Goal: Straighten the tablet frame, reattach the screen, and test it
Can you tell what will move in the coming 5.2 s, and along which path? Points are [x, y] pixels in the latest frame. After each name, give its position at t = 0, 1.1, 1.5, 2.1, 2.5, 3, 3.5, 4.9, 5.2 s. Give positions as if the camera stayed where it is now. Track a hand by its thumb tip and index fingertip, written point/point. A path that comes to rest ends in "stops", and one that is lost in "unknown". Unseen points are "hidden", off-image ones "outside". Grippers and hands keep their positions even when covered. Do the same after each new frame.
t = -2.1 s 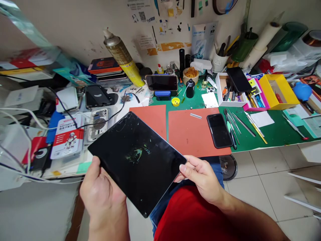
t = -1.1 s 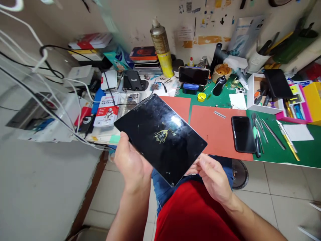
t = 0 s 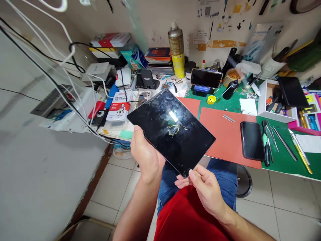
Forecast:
black tablet with cracked screen: [172, 131] [179, 121] [178, 133] [176, 136] [179, 131] [186, 121] [187, 119] [194, 117] [195, 116]
left hand: [138, 125]/[143, 116] [158, 126]/[160, 115] [166, 130]/[176, 118] [166, 124]/[177, 109] [168, 121]/[178, 104] [178, 112]/[187, 96] [179, 106]/[189, 90] [193, 99]/[191, 78] [195, 96]/[193, 77]
right hand: [189, 170]/[188, 179] [202, 142]/[200, 126] [179, 106]/[167, 100] [177, 110]/[167, 106] [180, 106]/[169, 100] [188, 92]/[175, 86] [189, 87]/[177, 78] [199, 74]/[187, 54] [200, 71]/[189, 53]

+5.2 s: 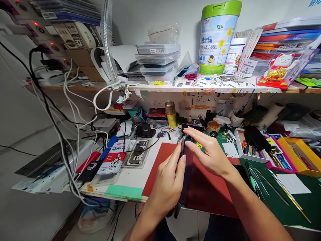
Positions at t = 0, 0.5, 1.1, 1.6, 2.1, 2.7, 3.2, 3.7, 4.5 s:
black tablet with cracked screen: [186, 173] [188, 172] [188, 172] [187, 172] [184, 172] [182, 173] [182, 172] [182, 173] [172, 163]
left hand: [185, 157]/[183, 141] [185, 156]/[184, 139] [185, 158]/[184, 140] [183, 159]/[183, 141] [176, 158]/[178, 145] [173, 159]/[173, 148] [174, 159]/[174, 148] [175, 160]/[176, 148] [153, 150]/[155, 143]
right hand: [187, 143]/[180, 131] [187, 143]/[182, 131] [187, 144]/[182, 134] [186, 145]/[181, 135] [181, 152]/[179, 139] [181, 155]/[178, 140] [179, 155]/[179, 141] [177, 154]/[179, 142] [194, 162]/[187, 157]

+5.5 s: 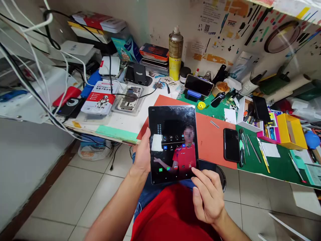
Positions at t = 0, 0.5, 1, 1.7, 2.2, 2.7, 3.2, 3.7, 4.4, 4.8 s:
black tablet with cracked screen: [174, 143] [177, 147] [179, 148] [183, 148] [183, 148] [183, 148] [185, 151] [187, 155] stops
right hand: [197, 189]/[190, 182] [192, 195]/[187, 182] [176, 201]/[172, 188] [173, 204]/[170, 187] [168, 194]/[168, 180] [169, 193]/[168, 179] [185, 168]/[186, 155] [184, 163]/[184, 150] [208, 140]/[208, 130] [196, 141]/[197, 131]

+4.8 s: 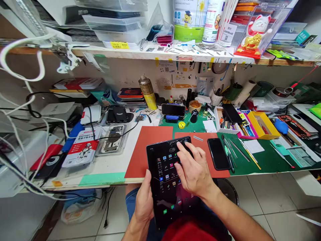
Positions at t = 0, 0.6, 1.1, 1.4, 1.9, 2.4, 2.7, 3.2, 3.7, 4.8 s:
black tablet with cracked screen: [174, 179] [173, 178] [168, 162] [164, 163] [166, 171] [169, 178] [170, 182] [167, 172] [167, 171] [170, 171]
left hand: [150, 170]/[158, 159] [150, 168]/[157, 160] [143, 154]/[156, 144] [139, 154]/[157, 143] [141, 160]/[161, 153] [142, 168]/[153, 158] [147, 170]/[160, 159] [140, 163]/[151, 152] [141, 162]/[160, 153] [144, 161]/[160, 150]
right hand: [177, 164]/[175, 154] [159, 192]/[154, 179] [168, 235]/[162, 224] [194, 205]/[186, 197] [184, 192]/[178, 183] [166, 192]/[163, 177] [184, 157]/[181, 147] [195, 199]/[190, 193] [190, 217]/[183, 215] [169, 224]/[166, 207]

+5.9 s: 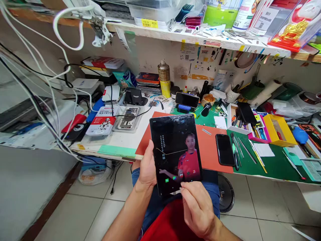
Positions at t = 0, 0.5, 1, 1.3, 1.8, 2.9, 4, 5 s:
left hand: [153, 140]/[161, 131] [155, 142]/[172, 135] [155, 141]/[169, 134] [153, 141]/[164, 133] [155, 142]/[166, 136] [154, 141]/[167, 134] [156, 142]/[169, 135] [156, 147]/[162, 141]
right hand: [186, 196]/[178, 192] [191, 185]/[188, 175] [173, 207]/[168, 193] [189, 187]/[188, 176] [183, 192]/[181, 178] [184, 200]/[179, 202] [163, 203]/[164, 185] [181, 177]/[180, 162]

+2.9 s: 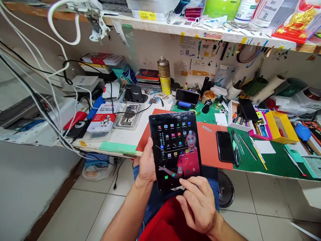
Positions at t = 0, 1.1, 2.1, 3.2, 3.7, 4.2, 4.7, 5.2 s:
black tablet with cracked screen: [176, 150] [178, 152] [176, 156] [183, 159] [177, 147] [177, 147] [180, 147] [180, 151]
left hand: [154, 138]/[167, 130] [156, 138]/[169, 132] [156, 143]/[162, 138] [159, 148]/[162, 138] [156, 132]/[170, 125] [156, 132]/[175, 127] [158, 133]/[172, 128] [158, 133]/[175, 129]
right hand: [184, 195]/[179, 197] [162, 198]/[164, 181] [181, 173]/[180, 159] [159, 154]/[159, 138] [161, 210]/[163, 191] [196, 167]/[195, 154] [168, 192]/[166, 176] [173, 190]/[169, 178]

